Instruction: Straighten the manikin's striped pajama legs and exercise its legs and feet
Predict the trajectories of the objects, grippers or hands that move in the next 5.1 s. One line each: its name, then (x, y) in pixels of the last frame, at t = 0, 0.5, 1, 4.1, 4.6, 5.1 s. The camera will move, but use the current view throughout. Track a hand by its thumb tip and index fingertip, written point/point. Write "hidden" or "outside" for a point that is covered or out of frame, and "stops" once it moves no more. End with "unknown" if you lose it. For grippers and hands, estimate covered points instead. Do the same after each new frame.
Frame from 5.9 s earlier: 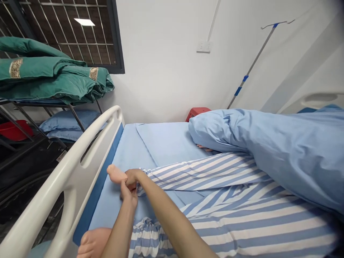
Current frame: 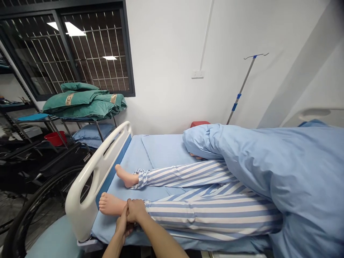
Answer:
right hand: (128, 217)/(129, 205) (128, 215)/(128, 206) (128, 216)/(125, 202) (126, 190)/(129, 176) stops

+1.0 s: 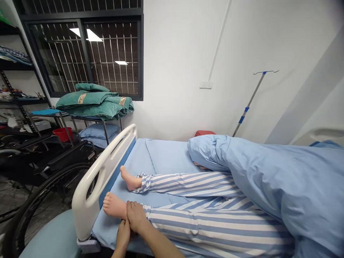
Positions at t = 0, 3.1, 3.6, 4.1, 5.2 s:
left hand: (128, 216)/(132, 224) (123, 170)/(124, 168) (126, 168)/(127, 170) (126, 168)/(128, 168) (115, 192)/(115, 195)
right hand: (130, 219)/(128, 205) (128, 192)/(132, 178) (129, 191)/(133, 178) (128, 192)/(133, 178) (123, 223)/(126, 207)

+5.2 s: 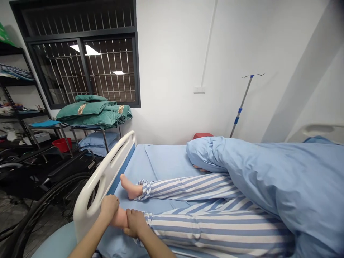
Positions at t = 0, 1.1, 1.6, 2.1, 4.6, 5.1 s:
left hand: (116, 199)/(116, 202) (112, 196)/(112, 202) (115, 199)/(114, 202) (123, 197)/(119, 201) (130, 184)/(125, 190) (130, 184)/(129, 187)
right hand: (125, 232)/(128, 214) (126, 228)/(129, 213) (126, 229)/(129, 213) (126, 228)/(129, 212) (130, 196)/(132, 186) (131, 194)/(133, 185)

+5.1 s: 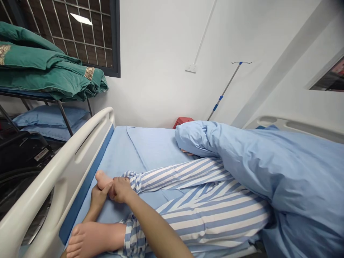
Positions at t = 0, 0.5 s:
left hand: (110, 183)/(108, 186) (108, 185)/(101, 193)

